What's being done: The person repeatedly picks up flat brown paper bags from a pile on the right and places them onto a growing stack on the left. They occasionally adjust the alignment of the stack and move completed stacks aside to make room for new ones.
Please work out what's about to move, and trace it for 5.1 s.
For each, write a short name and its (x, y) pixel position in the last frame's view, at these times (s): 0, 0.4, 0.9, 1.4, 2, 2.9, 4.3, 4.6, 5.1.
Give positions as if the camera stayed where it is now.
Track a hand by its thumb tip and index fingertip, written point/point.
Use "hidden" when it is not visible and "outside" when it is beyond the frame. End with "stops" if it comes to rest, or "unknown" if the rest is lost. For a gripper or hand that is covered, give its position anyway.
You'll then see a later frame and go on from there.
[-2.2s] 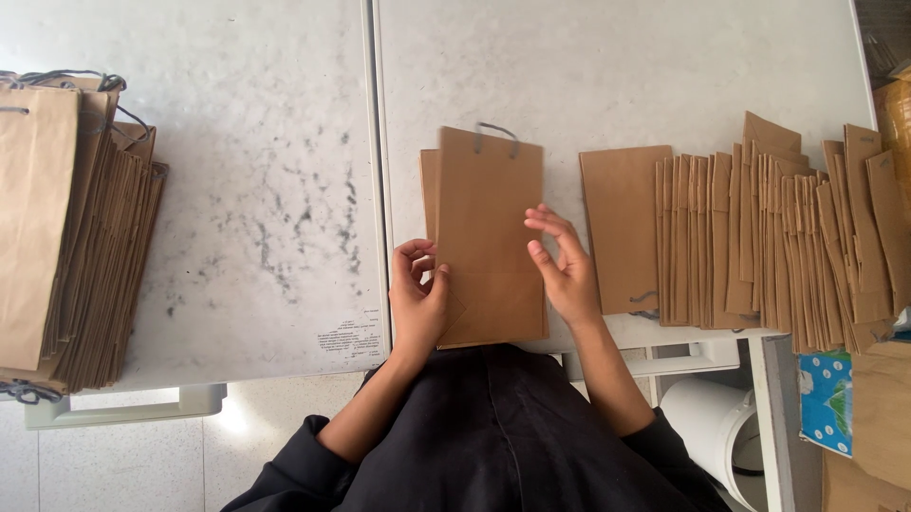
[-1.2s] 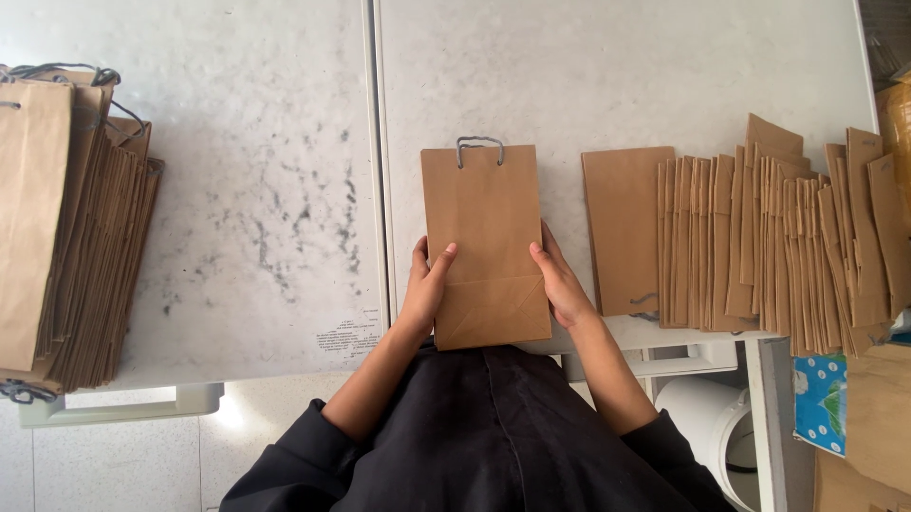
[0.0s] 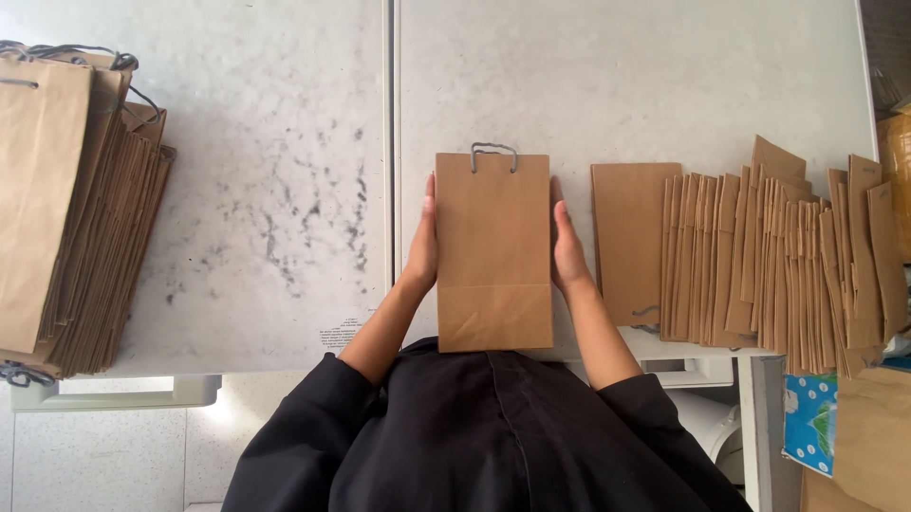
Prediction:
stack of brown paper bags: (494, 252) (499, 253) (501, 257) (504, 252) (501, 256) (527, 224) (514, 150) (508, 140) outside
left hand: (428, 195)/(429, 171) (427, 202)/(427, 186) (480, 285)/(440, 257) (493, 277)/(444, 250) (478, 281)/(438, 256) (474, 262)/(452, 193) (483, 171)/(459, 149) (470, 117)/(444, 88) (369, 209)/(351, 187)
right hand: (555, 202)/(541, 187) (564, 209)/(558, 191) (544, 286)/(551, 261) (541, 278)/(551, 270) (543, 274)/(537, 279) (558, 251)/(558, 236) (530, 180)/(541, 163) (522, 149)/(536, 156) outside/(577, 49)

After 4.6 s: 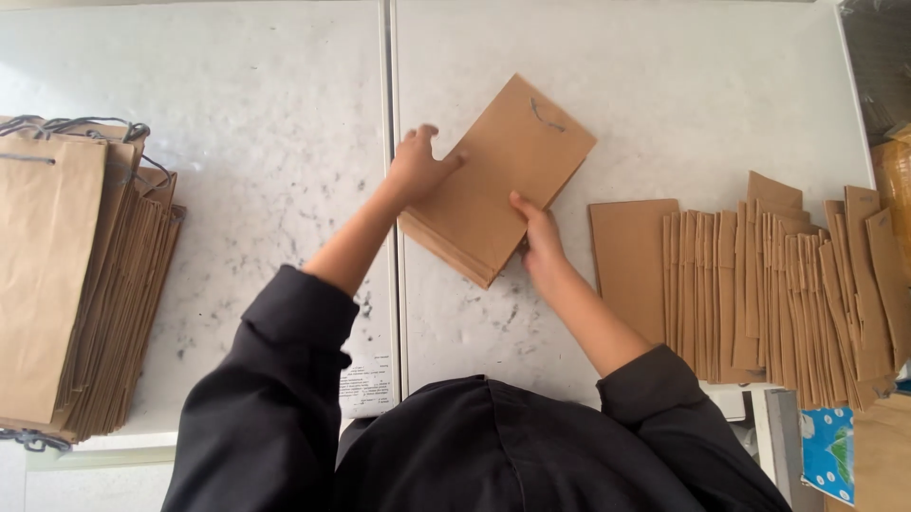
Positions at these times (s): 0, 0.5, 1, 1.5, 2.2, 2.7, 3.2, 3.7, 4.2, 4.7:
stack of brown paper bags: (497, 178) (553, 36) (540, 25) (557, 77) stops
brown paper bag: (629, 270) (629, 270) (629, 270) (638, 259) (726, 250) (484, 441) (463, 284) (485, 285) stops
left hand: (458, 157)/(432, 130) (363, 255)/(345, 235) (347, 283)/(330, 270) (405, 295)/(389, 282) (461, 315)/(460, 309) (480, 296)/(488, 279) (392, 257)/(350, 241) (465, 285)/(431, 248) (470, 298)/(436, 261) (470, 301)/(442, 266)
right hand: (511, 185)/(526, 188) (546, 36)/(560, 82) (544, 36)/(539, 57) (603, 278)/(620, 255) (729, 296)/(729, 291) (564, 400)/(546, 374) (529, 334)/(525, 311) (569, 346)/(567, 350) (552, 313)/(571, 275) (540, 304)/(556, 267)

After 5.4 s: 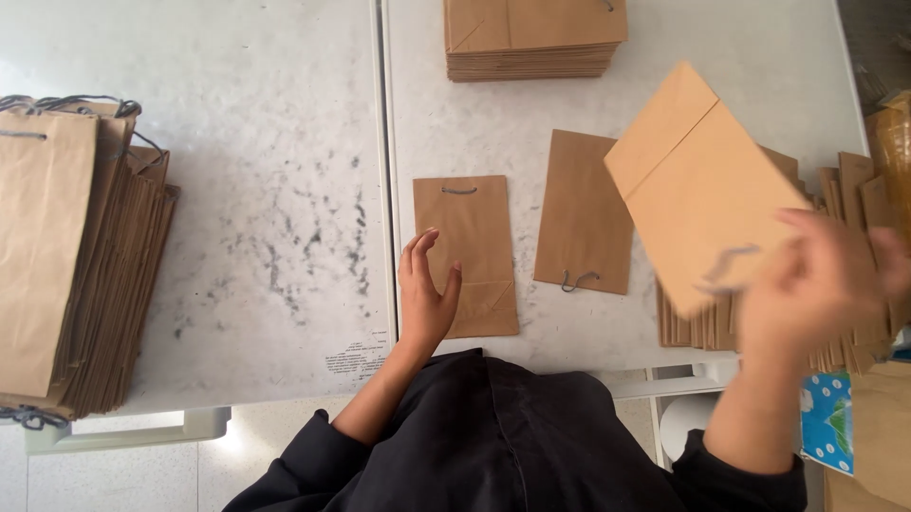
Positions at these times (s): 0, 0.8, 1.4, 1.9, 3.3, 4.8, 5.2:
brown paper bag: (705, 192) (472, 263) (475, 254) (469, 249) (472, 254) hidden hidden
brown paper bag: (585, 213) (585, 213) (585, 213) (585, 213) (603, 220) (473, 262) (464, 249)
left hand: (456, 268)/(437, 233) (451, 258)/(438, 249) (457, 250)/(427, 225) (457, 257)/(420, 225) (460, 260)/(418, 226) (444, 239)/(432, 232) (440, 236)/(411, 204)
right hand: (803, 245)/(773, 214) (521, 258)/(537, 226) (492, 300)/(504, 264) (488, 294)/(496, 260) (550, 272)/(546, 235) (494, 259)/(518, 225) (479, 248)/(513, 209)

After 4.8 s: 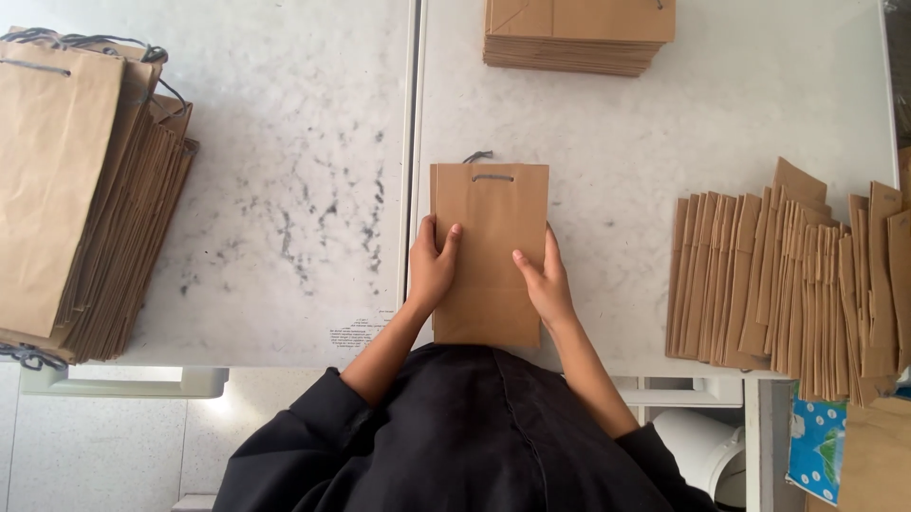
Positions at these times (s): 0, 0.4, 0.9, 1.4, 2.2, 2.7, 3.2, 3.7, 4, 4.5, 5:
brown paper bag: hidden hidden hidden hidden (863, 203) (577, 271) (465, 240) (480, 232) (478, 238) (485, 249) (485, 249)
left hand: (458, 227)/(446, 219) (453, 223)/(426, 188) (460, 238)/(441, 201) (452, 235)/(432, 205) (445, 227)/(433, 204) (517, 313)/(515, 303) (444, 274)/(423, 261) (456, 271)/(432, 242) (454, 280)/(432, 246) (458, 291)/(435, 251) (463, 283)/(425, 245)
right hand: (508, 252)/(535, 218) (491, 238)/(529, 201) (558, 239)/(598, 208) (749, 272)/(764, 277) (904, 279)/outside (575, 263)/(557, 268) (524, 295)/(536, 247) (504, 285)/(519, 246) (505, 285)/(518, 248) (550, 269)/(566, 234) (702, 227)/(715, 224)

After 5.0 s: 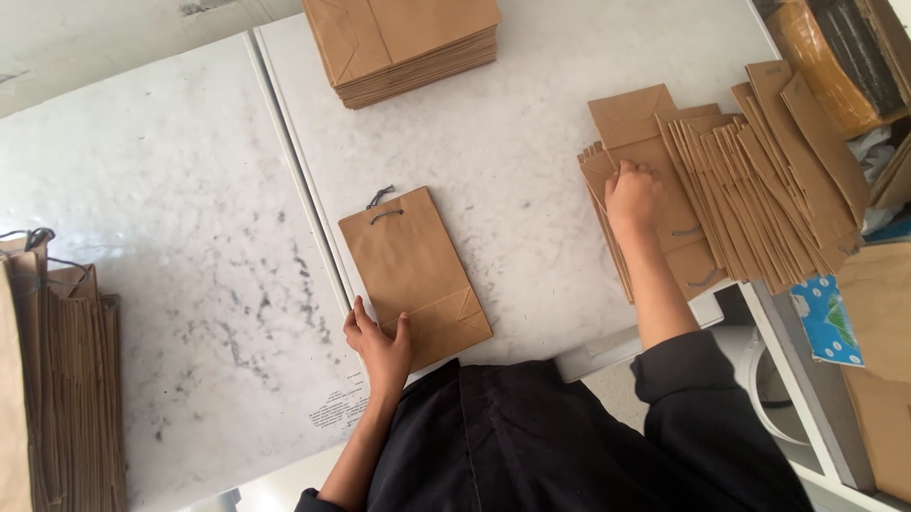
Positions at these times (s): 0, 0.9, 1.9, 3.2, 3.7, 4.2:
brown paper bag: (648, 168) (401, 276) (404, 277) (417, 273) hidden hidden
brown paper bag: (686, 266) (686, 266) (686, 266) (680, 221) (400, 270) (405, 274)
left hand: (409, 317)/(359, 296) (395, 319)/(361, 278) (387, 293)/(339, 268) (351, 281)/(330, 261) (371, 300)/(374, 277) (393, 299)/(365, 295)
right hand: (613, 175)/(624, 167) (473, 285)/(465, 259) (449, 285)/(458, 239) (657, 173)/(658, 170) (469, 290)/(457, 269) (475, 331)/(449, 297)

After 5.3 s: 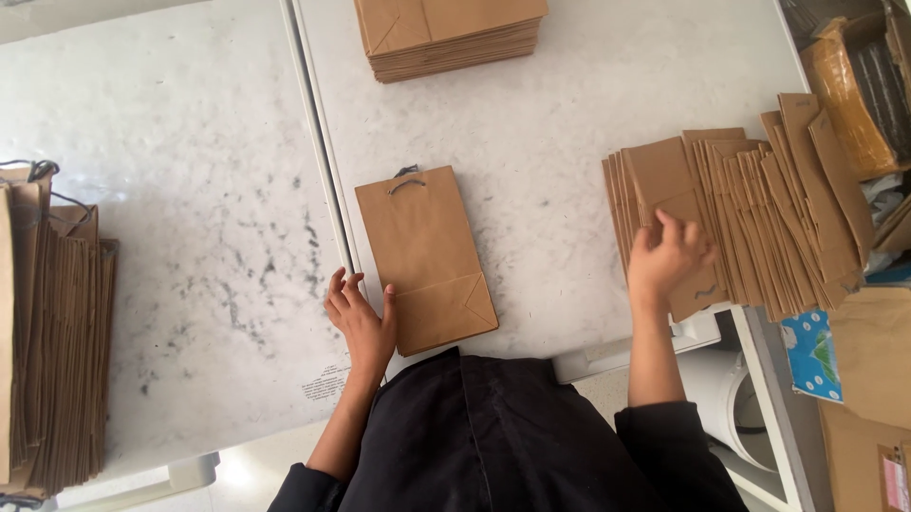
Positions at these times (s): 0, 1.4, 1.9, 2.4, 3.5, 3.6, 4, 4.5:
brown paper bag: (672, 220) (421, 257) (431, 255) (431, 255) (431, 255) (431, 255) (431, 255) hidden
brown paper bag: hidden (672, 227) (672, 227) (671, 211) (672, 204) (675, 204) (666, 170) (421, 249)
left hand: (394, 286)/(365, 277) (416, 268)/(365, 235) (405, 274)/(357, 246) (387, 275)/(343, 252) (384, 275)/(348, 252) (383, 276)/(348, 252) (358, 273)/(384, 252) (407, 281)/(385, 254)
right hand: (649, 230)/(657, 215) (449, 292)/(457, 250) (575, 234)/(585, 210) (640, 230)/(663, 211) (653, 222)/(667, 204) (656, 216)/(667, 205) (720, 246)/(711, 222) (481, 269)/(489, 224)

